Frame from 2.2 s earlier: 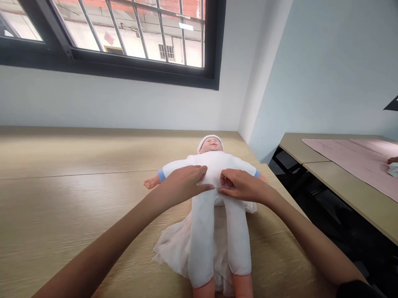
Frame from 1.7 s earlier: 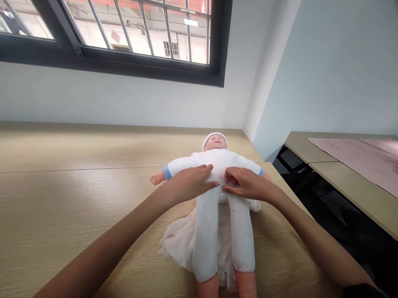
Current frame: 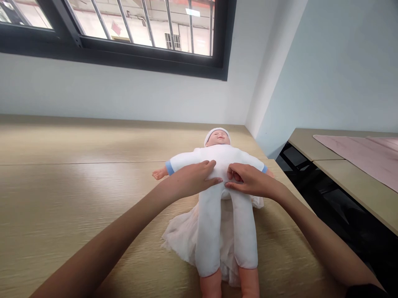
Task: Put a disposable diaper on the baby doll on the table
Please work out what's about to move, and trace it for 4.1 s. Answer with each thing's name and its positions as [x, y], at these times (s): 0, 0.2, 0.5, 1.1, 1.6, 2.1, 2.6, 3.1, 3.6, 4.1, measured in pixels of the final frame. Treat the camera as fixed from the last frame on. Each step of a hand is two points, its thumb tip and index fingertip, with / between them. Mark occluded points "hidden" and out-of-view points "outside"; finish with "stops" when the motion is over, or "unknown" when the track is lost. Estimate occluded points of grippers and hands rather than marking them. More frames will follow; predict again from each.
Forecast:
left hand: [222, 179]/[209, 180] [222, 179]/[209, 180] [222, 180]/[209, 180] [221, 180]/[210, 179] [220, 179]/[209, 179] [221, 179]/[210, 179] [222, 179]/[210, 181] [202, 141]/[209, 136] unknown

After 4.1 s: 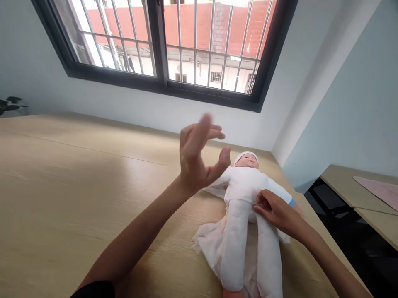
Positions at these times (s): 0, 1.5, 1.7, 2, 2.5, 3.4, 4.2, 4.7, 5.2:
baby doll in white outfit: [248, 207] [252, 198] [252, 196] [260, 194] [256, 194] stops
right hand: [257, 206]/[262, 207] [307, 199]/[307, 196] [310, 197]/[311, 196] [320, 196]/[322, 196] [308, 199]/[312, 197] [299, 205]/[298, 202] [293, 203]/[295, 197] [289, 203]/[291, 193] [294, 202]/[302, 201]

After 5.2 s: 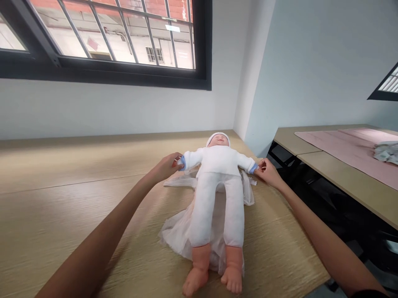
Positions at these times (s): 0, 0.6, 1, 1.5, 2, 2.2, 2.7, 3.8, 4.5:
left hand: [181, 166]/[182, 164] [186, 168]/[187, 162] [187, 169]/[188, 160] [190, 166]/[190, 159] [185, 166]/[191, 159] [185, 165]/[193, 158] [187, 168]/[190, 162] [187, 164]/[188, 158] [179, 163]/[178, 165]
right hand: [254, 170]/[260, 167] [251, 174]/[254, 166] [251, 173]/[253, 169] [249, 174]/[250, 169] [252, 171]/[249, 166] [253, 171]/[246, 164] [250, 173]/[250, 161] [253, 168]/[251, 165] [260, 166]/[258, 166]

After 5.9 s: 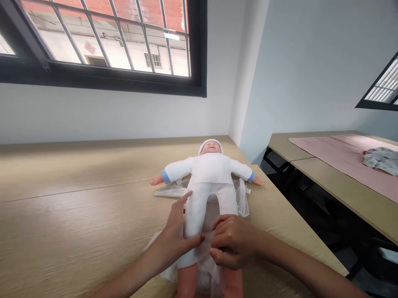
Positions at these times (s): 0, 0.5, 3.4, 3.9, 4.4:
white disposable diaper: [210, 227] [206, 238] [210, 200] [209, 184] [209, 184]
left hand: [202, 234]/[189, 192] [183, 232]/[193, 193] unknown
right hand: [213, 254]/[225, 258] [242, 239]/[224, 240] [230, 199]/[227, 201] [232, 178]/[228, 176] [227, 172]/[225, 172]

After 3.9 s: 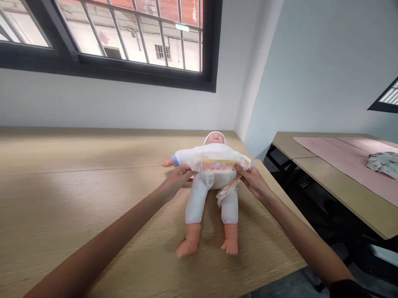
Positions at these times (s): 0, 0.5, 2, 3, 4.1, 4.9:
white disposable diaper: [215, 171] [214, 172] [215, 173] [213, 170] [209, 168] [207, 169]
right hand: [236, 165]/[232, 165] [231, 162]/[229, 162] [233, 166]/[232, 166] [239, 173]/[239, 174] [248, 168]/[242, 168] [246, 170]/[240, 168]

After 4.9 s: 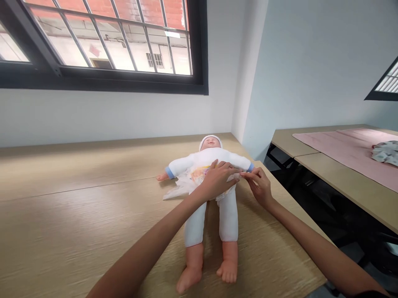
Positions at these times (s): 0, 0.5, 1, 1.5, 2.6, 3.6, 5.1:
left hand: [238, 177]/[240, 174] [238, 177]/[237, 179] [235, 176]/[235, 178] [233, 176]/[233, 180] [235, 175]/[238, 176] [238, 177]/[235, 182] [242, 185]/[237, 180]
right hand: [246, 177]/[240, 175] [243, 179]/[237, 179] [241, 181]/[237, 178] [240, 179]/[245, 179] [247, 174]/[254, 177] [247, 174]/[255, 177] [246, 173]/[252, 176]

